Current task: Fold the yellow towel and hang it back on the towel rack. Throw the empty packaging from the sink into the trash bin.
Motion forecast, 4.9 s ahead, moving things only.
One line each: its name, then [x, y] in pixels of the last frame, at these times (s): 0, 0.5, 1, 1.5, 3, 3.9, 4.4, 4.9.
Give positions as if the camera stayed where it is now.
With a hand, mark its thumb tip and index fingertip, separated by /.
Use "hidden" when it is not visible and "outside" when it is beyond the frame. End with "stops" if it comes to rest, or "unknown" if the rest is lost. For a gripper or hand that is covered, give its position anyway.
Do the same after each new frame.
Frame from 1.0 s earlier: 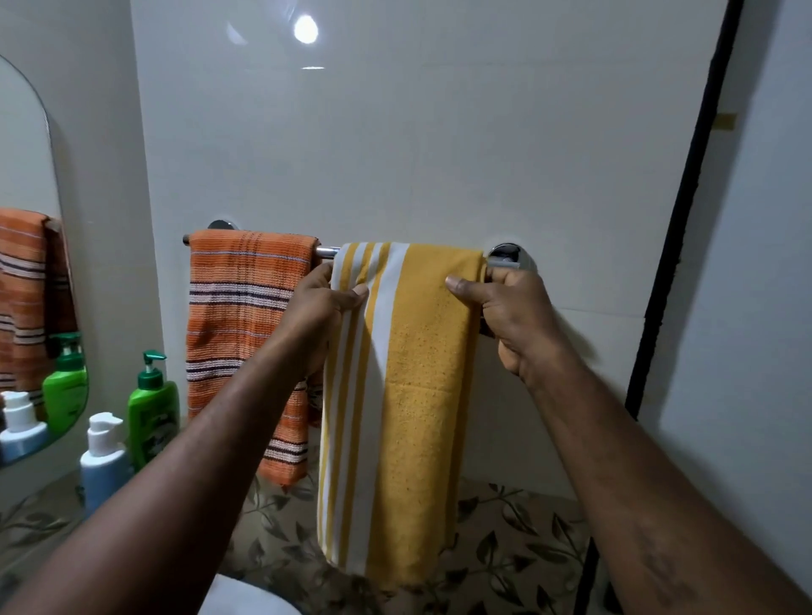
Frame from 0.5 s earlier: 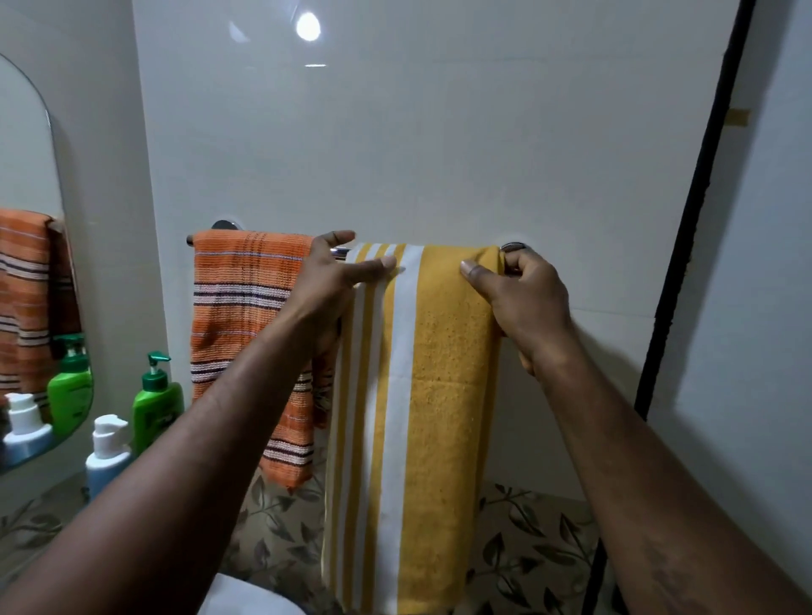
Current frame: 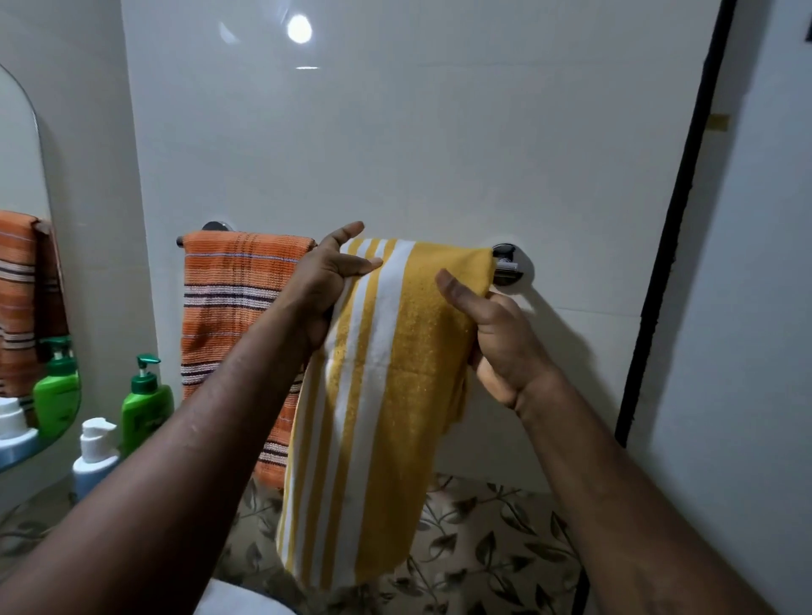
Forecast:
yellow towel with white stripes: [381, 406] [397, 409] [406, 427] [417, 391] [413, 385] [413, 368] [415, 362] [336, 508]
left hand: [380, 266]/[367, 226] [402, 259]/[379, 222] [375, 271]/[344, 233] [375, 246]/[337, 214] [393, 360]/[378, 335] [376, 491]/[366, 458] [362, 501]/[361, 504] [360, 554]/[351, 542]
right hand: [434, 276]/[429, 283] [439, 247]/[448, 271] [440, 287]/[442, 277] [441, 254]/[482, 268] [421, 367]/[434, 355] [414, 505]/[445, 499] [414, 512]/[434, 528] [386, 589]/[393, 582]

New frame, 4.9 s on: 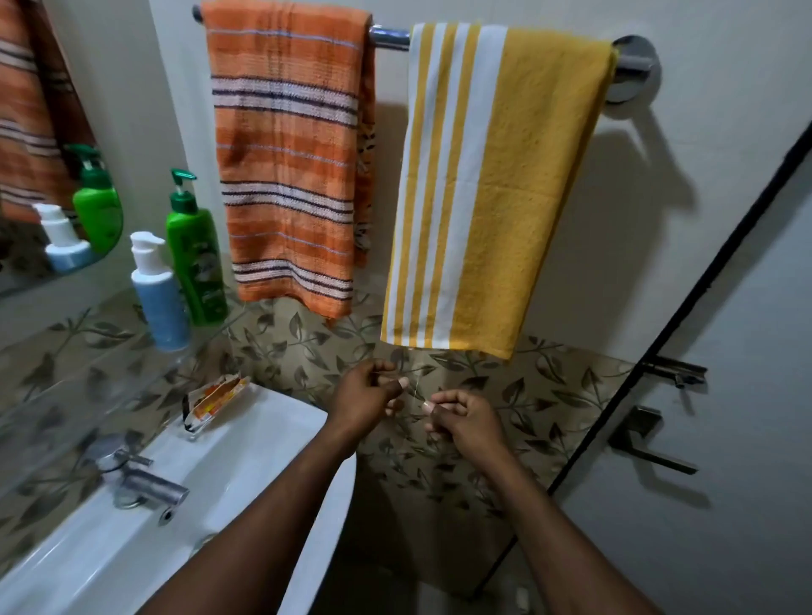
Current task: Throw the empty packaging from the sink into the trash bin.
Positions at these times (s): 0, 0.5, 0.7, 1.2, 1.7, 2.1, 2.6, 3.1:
empty orange and white packaging: [213, 402] [213, 402] [213, 402] [213, 402] [224, 406] [219, 439] outside outside
left hand: [404, 380]/[395, 371] [306, 445]/[311, 442] [253, 472]/[260, 466] [197, 440]/[190, 420] [211, 444]/[202, 447] [214, 492]/[198, 494] outside outside
right hand: [425, 410]/[431, 406] [319, 450]/[321, 444] [268, 474]/[270, 469] [227, 424]/[219, 414] [231, 413]/[246, 400] [234, 428]/[243, 421] outside outside

